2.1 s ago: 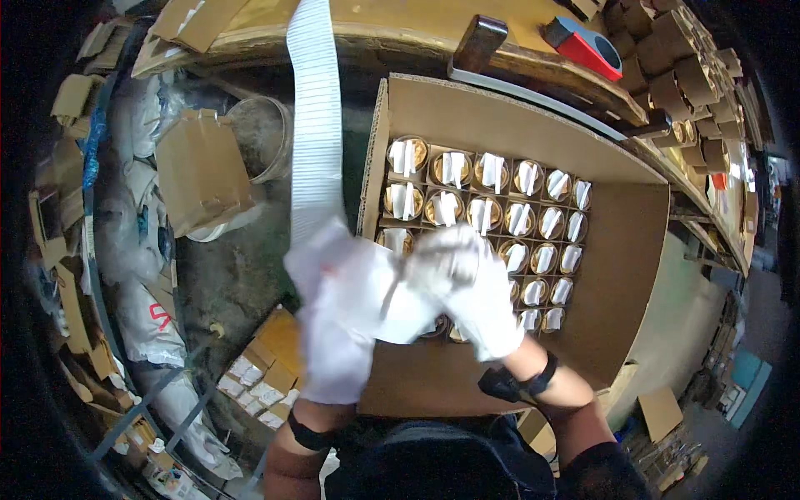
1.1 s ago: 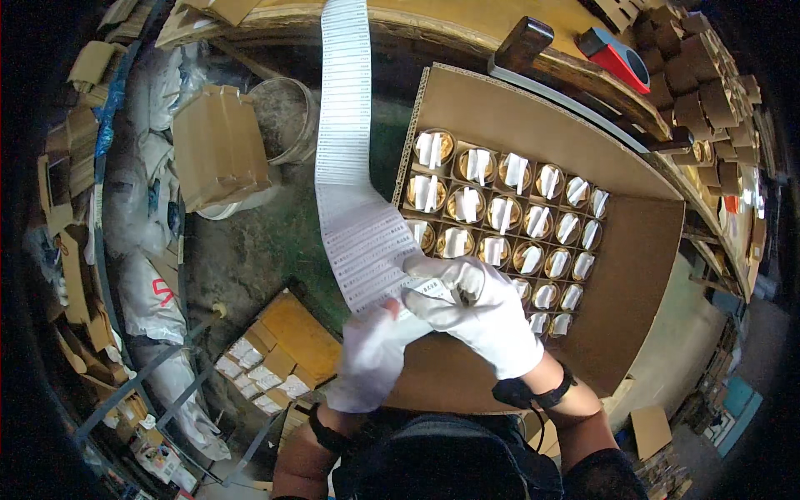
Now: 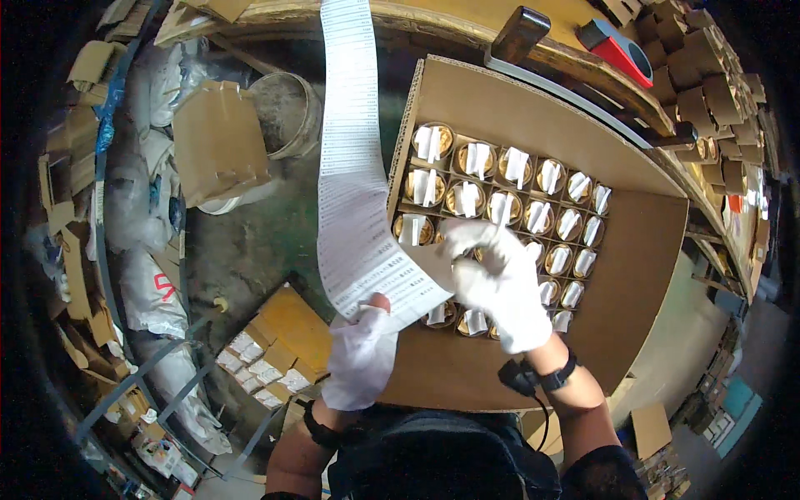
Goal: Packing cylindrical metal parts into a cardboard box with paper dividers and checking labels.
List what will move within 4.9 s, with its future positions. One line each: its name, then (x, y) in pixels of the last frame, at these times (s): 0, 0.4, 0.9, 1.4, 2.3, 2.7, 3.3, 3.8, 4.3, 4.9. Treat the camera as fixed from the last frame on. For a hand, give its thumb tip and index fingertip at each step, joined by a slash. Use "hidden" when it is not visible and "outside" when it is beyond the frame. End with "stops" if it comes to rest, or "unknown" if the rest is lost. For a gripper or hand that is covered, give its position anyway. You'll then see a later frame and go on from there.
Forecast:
long white strip of printed labels: (352, 187) (348, 181) (352, 197) (337, 189) (342, 195) (345, 189) (362, 180) (344, 165) (337, 177) (337, 165)
narrow white label: hidden (391, 305) (495, 256) (502, 250) (502, 250) (502, 250) (502, 250) (502, 250) hidden hidden
narrow white label: hidden hidden hidden (402, 290) (532, 261) (536, 260) (545, 259) (545, 259) hidden hidden
narrow white label: hidden hidden hidden hidden hidden hidden (421, 314) (562, 264) (571, 259) (571, 259)
left hand: (373, 299)/(384, 290) (398, 300)/(393, 272) (367, 299)/(359, 274) (367, 302)/(383, 291) (320, 310)/(302, 278) (382, 306)/(391, 291) (405, 305)/(402, 281) (364, 307)/(353, 258) (395, 310)/(394, 293) (386, 294)/(369, 255)
right hand: (445, 263)/(451, 252) (428, 291)/(436, 281) (507, 228)/(512, 232) (410, 307)/(411, 276) (540, 254)/(549, 249) (486, 264)/(483, 252) (443, 306)/(462, 294) (562, 260)/(573, 253) (476, 274)/(479, 257) (495, 283)/(491, 267)

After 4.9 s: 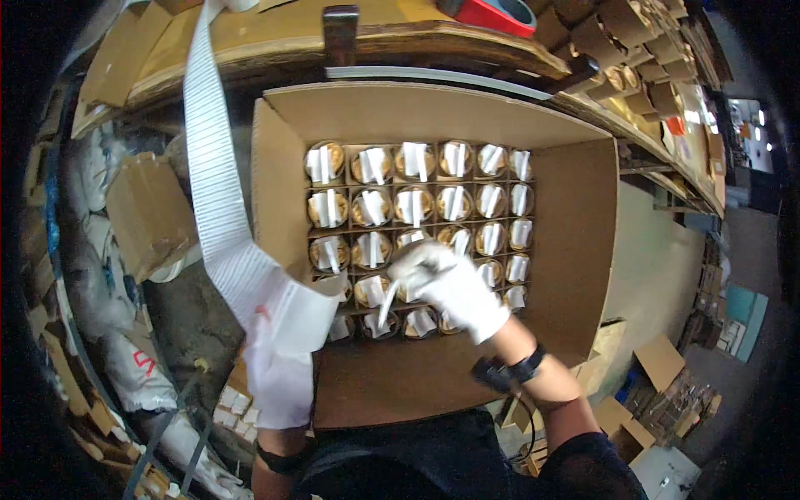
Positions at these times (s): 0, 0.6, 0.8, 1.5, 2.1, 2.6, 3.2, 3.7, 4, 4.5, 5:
long white strip of printed labels: (222, 219) (226, 216) (231, 221) (207, 235) (217, 249) (225, 229) (232, 226) (224, 230) (222, 241) (230, 234) (227, 221)
narrow white label: (388, 300) (531, 238) (528, 238) (510, 240) (510, 240) hidden hidden hidden hidden hidden hidden
narrow white label: hidden hidden hidden (328, 274) (343, 290) hidden hidden hidden (343, 291) stops
narrow white label: hidden hidden hidden hidden hidden hidden hidden (347, 306) (388, 294) (385, 294) (381, 293)
left hand: (295, 326)/(275, 292) (297, 345)/(257, 297) (286, 327)/(274, 308) (232, 297)/(215, 270) (238, 324)/(219, 306) (301, 322)/(304, 309) (285, 315)/(286, 299) (271, 318)/(256, 287) (249, 329)/(236, 306) (278, 325)/(286, 306) (307, 333)/(303, 308)
right hand: (409, 289)/(400, 274) (539, 215)/(544, 205) (505, 206)/(505, 205) (349, 260)/(346, 248) (359, 253)/(360, 249) (311, 321)/(311, 285) (346, 283)/(352, 269) (347, 288)/(345, 267) (396, 276)/(397, 275) (314, 311)/(313, 276) (322, 309)/(319, 279)

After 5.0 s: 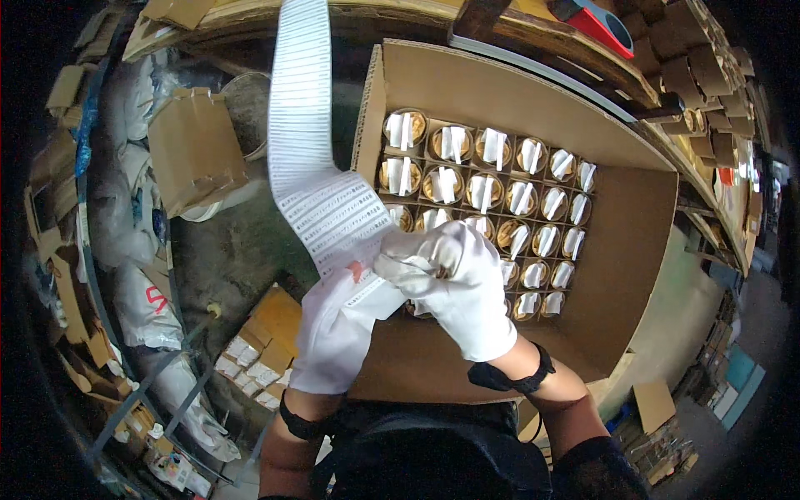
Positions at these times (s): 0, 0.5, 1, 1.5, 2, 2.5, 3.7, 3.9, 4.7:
long white strip of printed labels: (304, 169) (311, 186) (310, 183) (311, 172) (312, 186) (309, 178) (237, 155) (298, 178) (339, 163)
narrow white label: (365, 291) (463, 273) (466, 273) (469, 273) (472, 273) (472, 273) (472, 273) (472, 273) hidden
narrow white label: hidden hidden hidden (364, 291) (506, 272) (509, 276) (509, 276) (509, 276) hidden
narrow white label: hidden hidden hidden hidden hidden (373, 280) (538, 284) (538, 279) hidden
left hand: (366, 301)/(367, 275) (345, 288)/(329, 257) (333, 274)/(349, 276) (343, 279)/(376, 268) (329, 295)/(304, 256) (335, 291)/(373, 270) (153, 311)/(158, 270) (252, 310)/(273, 279) (353, 258)/(368, 247)
right hand: (398, 278)/(405, 246) (468, 270)/(480, 270) (462, 246)/(468, 239) (390, 290)/(394, 270) (515, 257)/(527, 256) (384, 290)/(381, 266) (545, 271)/(554, 265) (556, 242)/(570, 247) (496, 279)/(495, 267)

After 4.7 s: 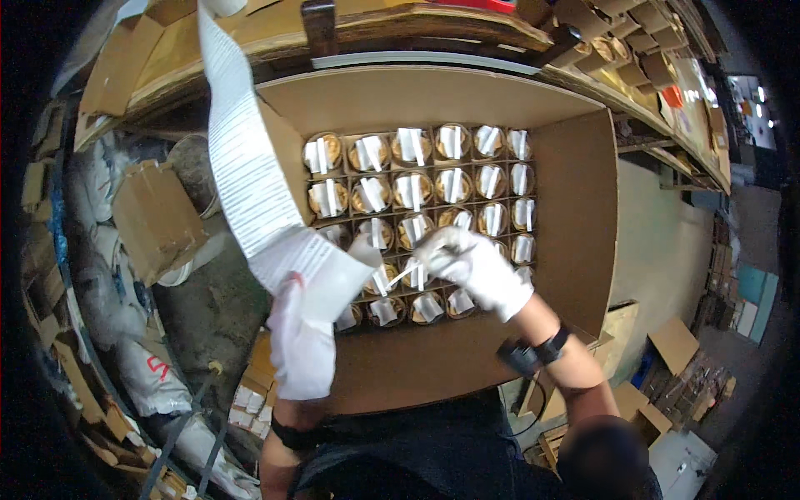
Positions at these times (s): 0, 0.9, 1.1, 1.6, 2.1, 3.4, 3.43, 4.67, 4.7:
long white strip of printed labels: (256, 200) (277, 190) (285, 176) (266, 178) (277, 195) (279, 185) (280, 186) (264, 189) (261, 189)
narrow white label: (402, 275) (492, 253) (519, 246) hidden hidden hidden hidden hidden hidden
narrow white label: hidden hidden hidden (456, 275) (527, 276) hidden hidden hidden hidden
narrow white label: hidden hidden hidden hidden hidden hidden hidden (413, 291) (433, 296)
left hand: (286, 282)/(302, 269) (318, 291)/(321, 280) (324, 283)/(343, 268) (292, 263)/(302, 247) (303, 272)/(313, 255) (314, 258)/(326, 246) (310, 259)/(322, 247) (311, 261)/(318, 246) (311, 263)/(313, 246)
right hand: (429, 271)/(425, 259) (456, 238)/(455, 223) (348, 291)/(350, 251) (471, 261)/(466, 257) (535, 263)/(533, 257) (501, 292)/(511, 283) (502, 288)/(511, 281) (425, 274)/(430, 272) (436, 276)/(443, 275)

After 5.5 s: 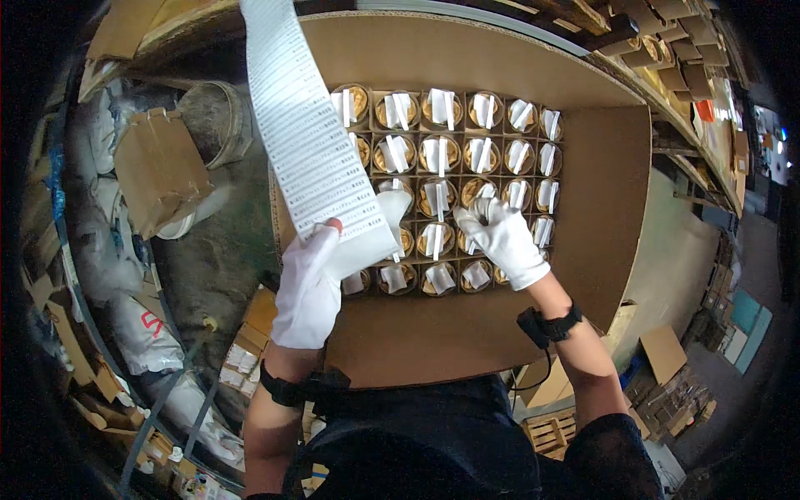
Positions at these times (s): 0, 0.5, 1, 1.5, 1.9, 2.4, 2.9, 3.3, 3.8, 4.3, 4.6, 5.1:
long white strip of printed labels: (309, 144) (299, 151) (304, 142) (305, 109) (305, 129) (301, 129) (308, 111) (296, 120) (309, 113) (306, 125) (305, 123) (302, 104)
narrow white label: hidden hidden hidden (343, 224) (435, 279) (435, 278) (435, 278) (435, 278) hidden hidden hidden hidden
narrow white label: hidden hidden hidden hidden hidden hidden (248, 191) (368, 248) (256, 189) (385, 279) stops
left hand: (329, 222)/(339, 208) (319, 229)/(333, 221) (331, 230)/(345, 218) (339, 211)/(356, 205) (336, 200)/(351, 200) (328, 206)/(341, 198) (337, 195)/(360, 190) (333, 181)/(343, 176) (342, 184)/(360, 177) (339, 170)/(347, 164) (333, 173)/(340, 167) (340, 198)/(343, 177)
right hand: (464, 219)/(475, 217) (484, 257)/(488, 260) (420, 230)/(419, 207) (376, 222)/(390, 200) (442, 270)/(459, 269) (437, 238)/(447, 231) (376, 200)/(389, 190) (413, 250)/(417, 247) (374, 203)/(389, 181) (397, 258)/(403, 256) (401, 249)/(415, 241) (358, 185)/(366, 149)

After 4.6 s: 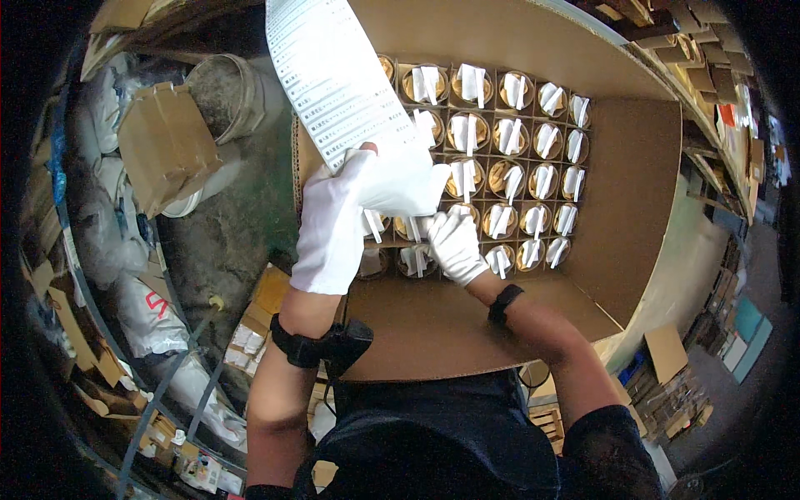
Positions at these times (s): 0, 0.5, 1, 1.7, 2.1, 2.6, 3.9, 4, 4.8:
long white strip of printed labels: (338, 87) (343, 80) (339, 86) (99, 201) (204, 145) outside stops
narrow white label: hidden hidden (459, 183) (368, 248) hidden hidden hidden hidden hidden
left hand: (370, 143)/(374, 138) (373, 172)/(377, 150) (345, 134)/(369, 122) (93, 258)/(100, 241) (49, 251)/(58, 231) unknown
right hand: (426, 230)/(441, 223) (401, 157)/(409, 118) (445, 157)/(457, 145) (382, 230)/(381, 225) (371, 266)/(382, 262) (480, 275)/(484, 280) (453, 318)/(465, 316) (451, 319)/(462, 317) (427, 308)/(436, 301)

